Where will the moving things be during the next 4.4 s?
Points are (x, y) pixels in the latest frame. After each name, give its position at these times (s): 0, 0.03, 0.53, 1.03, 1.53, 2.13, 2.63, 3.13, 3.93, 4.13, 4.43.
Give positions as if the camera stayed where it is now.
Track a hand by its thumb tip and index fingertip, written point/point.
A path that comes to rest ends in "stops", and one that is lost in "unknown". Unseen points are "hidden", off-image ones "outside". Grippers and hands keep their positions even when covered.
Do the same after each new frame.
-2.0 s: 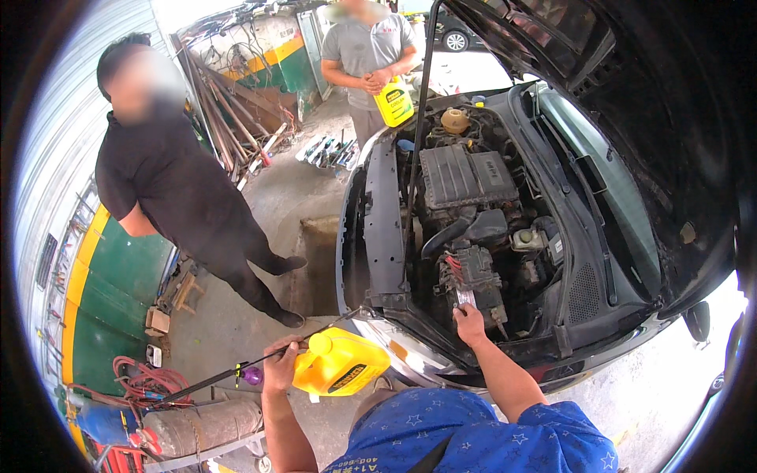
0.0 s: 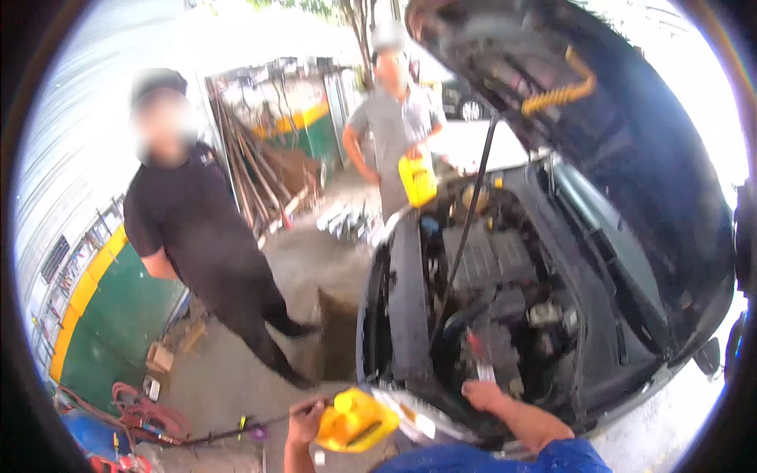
long black control cable with metal ends: (252, 428) (256, 427) (261, 432) (264, 443) (271, 440) (279, 433) (275, 434) (275, 431) (278, 426) (270, 429) (275, 447)
left hand: (321, 404)/(327, 401) (319, 403)/(325, 399) (314, 408)/(320, 406) (312, 418)/(317, 414) (311, 418)/(316, 416) (314, 412)/(320, 411) (311, 410)/(316, 408) (314, 408)/(319, 405) (314, 404)/(320, 401) (313, 405)/(318, 403) (310, 417)/(315, 415)

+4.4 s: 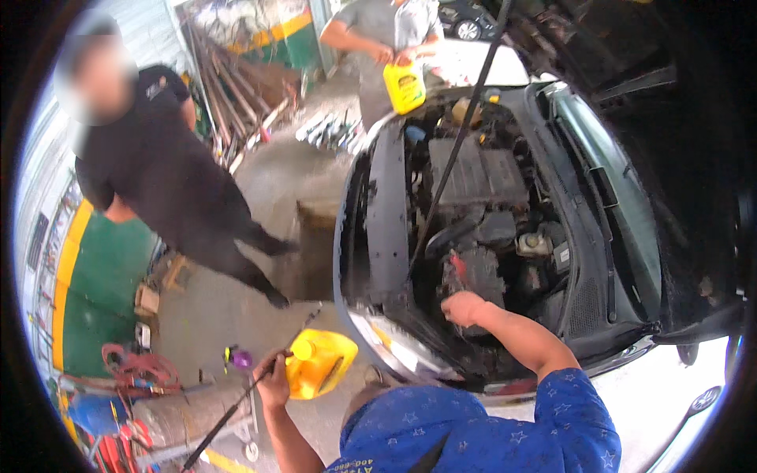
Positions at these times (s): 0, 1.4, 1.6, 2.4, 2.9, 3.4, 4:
yellow plastic jug: (317, 363) (320, 404) (336, 395) (340, 387) stops
long black control cable with metal ends: (247, 393) (293, 410) (308, 398) (315, 388) stops
small metal clip: hidden hidden (439, 398) (421, 379) (416, 439) (456, 397) (453, 393)
left hand: (279, 355)/(285, 352) (297, 405)/(294, 403) (313, 394)/(311, 389) (321, 385)/(317, 379) stops
right hand: (450, 319)/(451, 314) (427, 404)/(429, 404) (436, 399)/(437, 399) (419, 384)/(420, 382) (417, 439)/(419, 436) (455, 396)/(458, 395) (450, 392)/(448, 395)

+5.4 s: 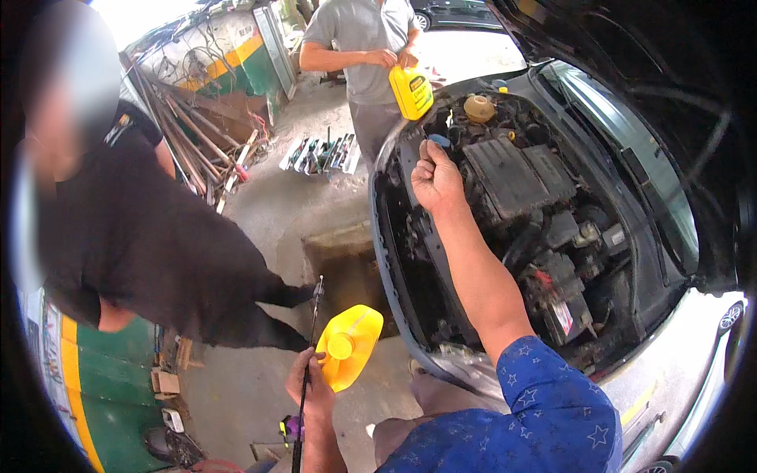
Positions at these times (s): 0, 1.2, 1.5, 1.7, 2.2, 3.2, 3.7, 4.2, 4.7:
yellow plastic jug: (348, 345) (323, 223) (313, 265) (319, 322) (388, 429) outside outside outside (185, 411)
long black control cable with metal ends: (306, 376) (282, 238) (267, 292) (262, 340) (322, 443) outside outside outside (159, 438)
small metal clip: (425, 135) (403, 66) hidden hidden hidden hidden hidden hidden hidden
left hand: (311, 360)/(312, 351) (289, 227)/(292, 224) (276, 273)/(278, 267) (274, 323)/(274, 315) (351, 427)/(356, 419) outside outside outside (171, 415)/(173, 410)
right hand: (431, 144)/(434, 145) (408, 61)/(411, 63) (384, 179)/(388, 180) (418, 335)/(419, 333) (536, 451)/(536, 450) (499, 443)/(494, 439) (472, 434)/(474, 446) (337, 453)/(354, 461) (389, 375)/(390, 372)

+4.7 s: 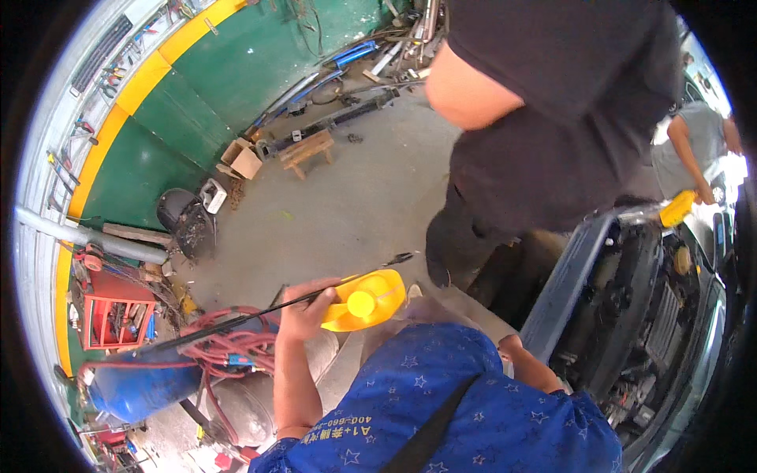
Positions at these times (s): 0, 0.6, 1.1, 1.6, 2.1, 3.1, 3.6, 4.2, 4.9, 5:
yellow plastic jug: (364, 300) (324, 132) (374, 66) (437, 29) (487, 22) (566, 23) (591, 49) (597, 75) (560, 50) (559, 47)
long black control cable with metal ends: (270, 310) (269, 134) (333, 51) (406, 10) (466, 5) (545, 7) (578, 15) (621, 57) (641, 107) (644, 114)
left hand: (328, 290)/(336, 284) (299, 122)/(303, 119) (355, 52)/(363, 49) (427, 16)/(434, 16) (479, 9)/(483, 12) (561, 18)/(564, 21) (588, 26)/(589, 28) (620, 57)/(620, 59) (638, 106)/(636, 105) (638, 112)/(635, 109)
right hand: (503, 354)/(503, 351) (411, 214)/(408, 214) (387, 284)/(389, 288) (450, 120)/(452, 124) (493, 100)/(492, 103) (559, 19)/(562, 26) (589, 46)/(590, 50) (594, 69)/(595, 75) (564, 50)/(558, 48) (563, 48)/(557, 46)

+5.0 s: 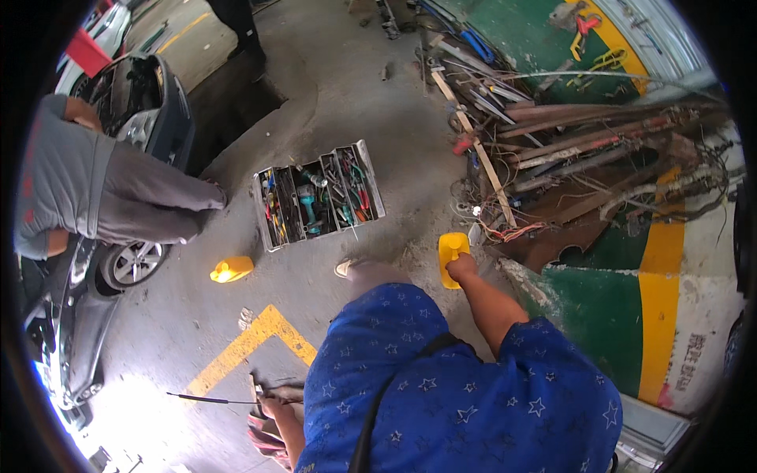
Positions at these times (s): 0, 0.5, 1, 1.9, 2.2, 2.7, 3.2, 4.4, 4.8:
yellow plastic jug: (453, 258) (440, 244) (431, 239) hidden hidden hidden hidden (253, 270) (253, 270)
long black control cable with metal ends: (246, 402) (275, 377) (277, 374) (231, 449) outside (131, 472) (94, 433) hidden hidden
left hand: (259, 392)/(267, 392) (276, 384)/(282, 390) (288, 383)/(295, 388) (250, 444)/(251, 439) outside/(195, 471) (129, 469)/(127, 459) (99, 443)/(95, 436) unknown
right hand: (448, 265)/(458, 258) (449, 251)/(454, 245) (439, 230)/(446, 227) (212, 285)/(217, 282) (161, 347)/(164, 348) (117, 350)/(116, 351) (79, 394)/(83, 398) (112, 339)/(117, 343) (126, 376)/(128, 379)

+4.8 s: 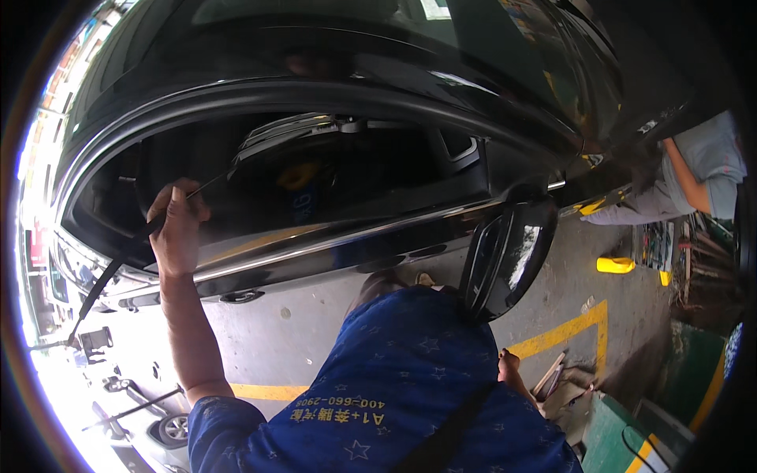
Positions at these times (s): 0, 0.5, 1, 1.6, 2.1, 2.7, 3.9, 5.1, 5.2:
long black control cable with metal ends: (163, 218) (225, 149) (243, 199) (341, 241) (361, 260) (350, 251) hidden hidden hidden
left hand: (181, 186)/(200, 182) (267, 146)/(276, 147) (202, 192)/(217, 194) (227, 234)/(253, 234) (246, 233)/(270, 235) (253, 232)/(275, 232) (253, 184)/(263, 156) (621, 189)/(623, 172) (614, 177)/(616, 162)
right hand: (501, 346)/(498, 351) (487, 333)/(480, 337) (446, 377)/(440, 379) (602, 312)/(605, 294) (551, 286)/(548, 277) (515, 290)/(516, 277) (548, 390)/(546, 379) (572, 389)/(568, 389) (562, 397)/(558, 398)

